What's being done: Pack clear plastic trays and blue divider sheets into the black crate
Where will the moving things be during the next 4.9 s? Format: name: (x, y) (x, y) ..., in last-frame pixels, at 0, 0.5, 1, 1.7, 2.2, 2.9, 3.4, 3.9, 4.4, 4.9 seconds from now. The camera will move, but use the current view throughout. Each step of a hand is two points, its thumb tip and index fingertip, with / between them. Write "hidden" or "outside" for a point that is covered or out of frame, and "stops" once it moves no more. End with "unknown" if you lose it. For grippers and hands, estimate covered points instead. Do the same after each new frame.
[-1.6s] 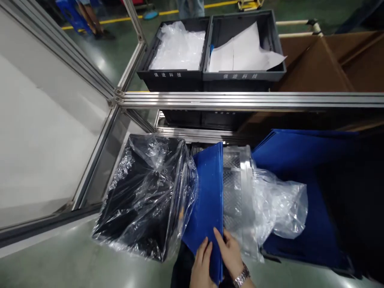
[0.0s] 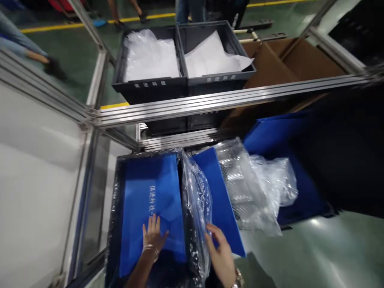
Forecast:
blue divider sheet with white lettering: (152, 212) (157, 210) stops
clear plastic tray: (243, 184) (239, 183) (238, 187) (233, 198) (258, 202) (200, 212) (161, 219) (152, 226) (155, 212) (154, 208)
stack of clear plastic trays: (246, 186) (241, 184) (239, 188) (232, 200) (248, 202) (253, 197) (249, 196) (244, 183) stops
clear plastic liner bag: (180, 212) (183, 199) (180, 205) stops
left hand: (162, 228)/(160, 219) (217, 221)/(220, 217) (244, 193)/(222, 182) (237, 197)/(210, 188) (258, 204)/(239, 197) unknown
right hand: (206, 233)/(205, 228) (257, 204)/(260, 205) (250, 210)/(248, 208) (242, 201)/(235, 213) (276, 209)/(263, 218) (273, 199)/(267, 206) (272, 196)/(265, 207) (187, 238)/(184, 226) (173, 219)/(176, 208) (176, 208)/(183, 198)

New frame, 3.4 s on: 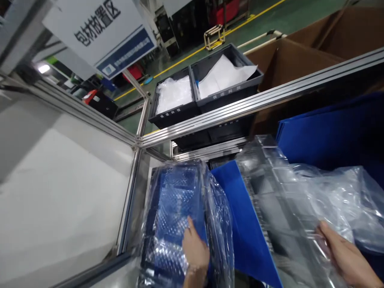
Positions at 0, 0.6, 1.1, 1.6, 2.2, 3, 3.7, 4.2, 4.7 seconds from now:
blue divider sheet with white lettering: (179, 220) (179, 220) (185, 218) (183, 216) (180, 213) (189, 204) stops
stack of blue divider sheets: (245, 224) (245, 224) (245, 224) (245, 224) (245, 224) (245, 224) (234, 223) (240, 222) (247, 221)
clear plastic tray: (177, 220) (166, 222) (175, 215) (175, 211) (177, 211) (189, 204) stops
stack of clear plastic trays: (285, 216) (277, 198) stops
black crate: (177, 224) (177, 224) (177, 224) (177, 224) (177, 224) (178, 210) (184, 206) (183, 211) (182, 217)
clear plastic liner bag: (201, 220) (201, 220) (201, 220) (201, 220) (201, 220) (197, 212) (193, 213) (198, 220) (202, 226)
left hand: (194, 240)/(185, 220) (157, 220)/(153, 212) (175, 220)/(172, 204) (169, 208)/(166, 200) (174, 211)/(171, 204) (206, 211)/(208, 206) (195, 211)/(195, 208) unknown
right hand: (317, 219)/(313, 236) (202, 247)/(201, 235) (195, 229)/(199, 219) (199, 218)/(207, 210) (200, 214)/(206, 207) (205, 254)/(209, 243) (239, 220)/(239, 227) unknown

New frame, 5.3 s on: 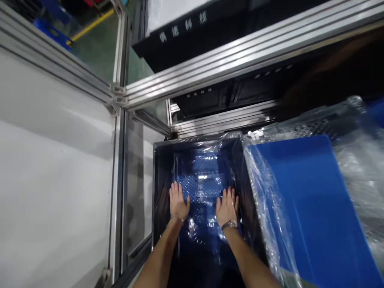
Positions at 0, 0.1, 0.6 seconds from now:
right hand: (219, 196)/(221, 187) (220, 197)/(221, 190) (221, 192)/(228, 185)

